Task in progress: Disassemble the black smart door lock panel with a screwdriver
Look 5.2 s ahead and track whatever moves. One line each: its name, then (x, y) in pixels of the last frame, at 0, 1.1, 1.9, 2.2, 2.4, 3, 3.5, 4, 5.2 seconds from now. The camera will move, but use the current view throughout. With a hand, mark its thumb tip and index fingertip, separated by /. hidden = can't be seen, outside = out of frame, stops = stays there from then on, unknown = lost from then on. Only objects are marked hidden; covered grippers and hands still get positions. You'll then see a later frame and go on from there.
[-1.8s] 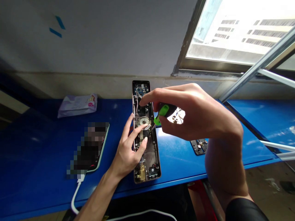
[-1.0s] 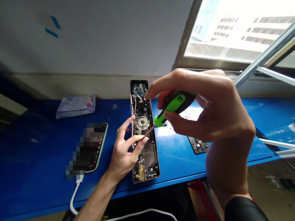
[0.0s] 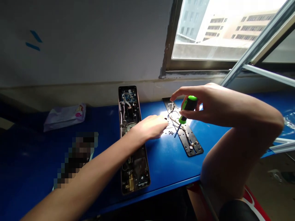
green and black screwdriver: (184, 117) (183, 117) (162, 113) (156, 127) (155, 141) (150, 144) (150, 147) stops
black smart door lock panel: (133, 135) (133, 135) (132, 135) (130, 137) (126, 142) (125, 152) (125, 151) (124, 150) (123, 147)
right hand: (182, 114)/(171, 103) (180, 115)/(169, 103) (160, 115)/(159, 112) (155, 131)/(153, 129) (152, 144)/(150, 144) (147, 149)/(145, 145) (156, 127)/(148, 124) (156, 122)/(153, 121) (121, 113)/(114, 108)

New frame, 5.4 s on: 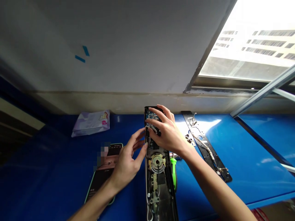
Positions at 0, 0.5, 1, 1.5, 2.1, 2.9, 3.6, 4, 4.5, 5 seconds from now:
long white cable: (146, 139) (146, 138) (145, 138) (145, 138) (139, 140) (145, 140) (144, 141) (145, 141) (145, 142) (144, 144)
left hand: (146, 144)/(145, 130) (147, 144)/(144, 131) (150, 147)/(139, 127) (150, 148)/(143, 129) (145, 146)/(135, 126) (146, 145)/(143, 129) (148, 146)/(144, 129) (148, 146)/(144, 129) (148, 147)/(141, 129) (147, 147)/(145, 127)
right hand: (151, 128)/(145, 123) (150, 127)/(146, 129) (148, 126)/(145, 129) (148, 126)/(145, 128) (143, 129)/(140, 128) (154, 136)/(153, 136) (152, 133)/(146, 132) (149, 131)/(148, 137) (149, 135)/(144, 136) (149, 132)/(151, 133)

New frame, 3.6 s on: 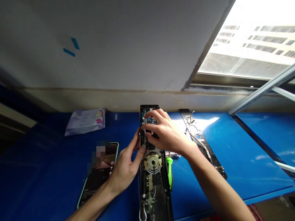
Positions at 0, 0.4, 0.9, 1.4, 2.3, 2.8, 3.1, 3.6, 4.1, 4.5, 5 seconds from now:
right hand: (148, 133)/(142, 131) (145, 131)/(144, 137) (144, 135)/(140, 136) (144, 132)/(146, 133) (152, 134)/(149, 129) (151, 134)/(154, 135) (151, 130)/(155, 133) (154, 121)/(155, 119) (155, 118)/(152, 120) (155, 118)/(153, 120) (153, 119)/(153, 121)

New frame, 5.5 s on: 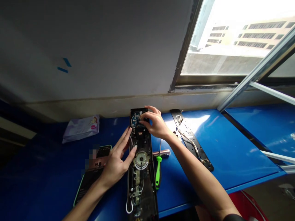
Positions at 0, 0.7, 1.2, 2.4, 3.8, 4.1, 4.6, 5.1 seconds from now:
short thin wire with connectors: (133, 121) (171, 124) (168, 133) hidden hidden (164, 136) stops
left hand: (135, 147)/(131, 129) (168, 146)/(171, 141) (171, 150)/(170, 147) (139, 139)/(142, 125) (135, 139)/(140, 127) (134, 140)/(140, 128) (135, 139)/(140, 127) (137, 142)/(142, 130)
right hand: (141, 122)/(141, 122) (176, 123)/(175, 120) (172, 131)/(170, 125) (149, 137)/(153, 135) (148, 140)/(144, 141) (144, 138)/(145, 141) (144, 142)/(147, 144) (155, 138)/(158, 134)

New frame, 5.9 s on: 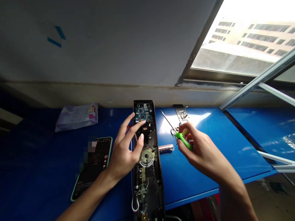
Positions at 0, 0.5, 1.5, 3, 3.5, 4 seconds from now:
green and black screwdriver: (180, 136) (176, 101) hidden (154, 155) (158, 156) (161, 161)
left hand: (141, 135)/(144, 123) (136, 133)/(132, 121) (144, 145)/(147, 131) (148, 142)/(150, 134) (148, 143)/(150, 133) (148, 143)/(150, 131)
right hand: (177, 140)/(178, 138) (174, 104)/(189, 80) (155, 121)/(156, 110) (146, 127)/(146, 121) (154, 126)/(143, 118) (152, 129)/(161, 126)

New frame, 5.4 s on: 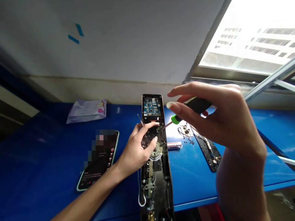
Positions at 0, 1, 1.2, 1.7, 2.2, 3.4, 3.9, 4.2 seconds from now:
right hand: (172, 108)/(170, 102) (174, 108)/(169, 104) (186, 110)/(165, 91) (172, 107)/(171, 107) (183, 115)/(168, 105) (177, 109)/(172, 106) (172, 110)/(173, 107) (180, 110)/(169, 103)

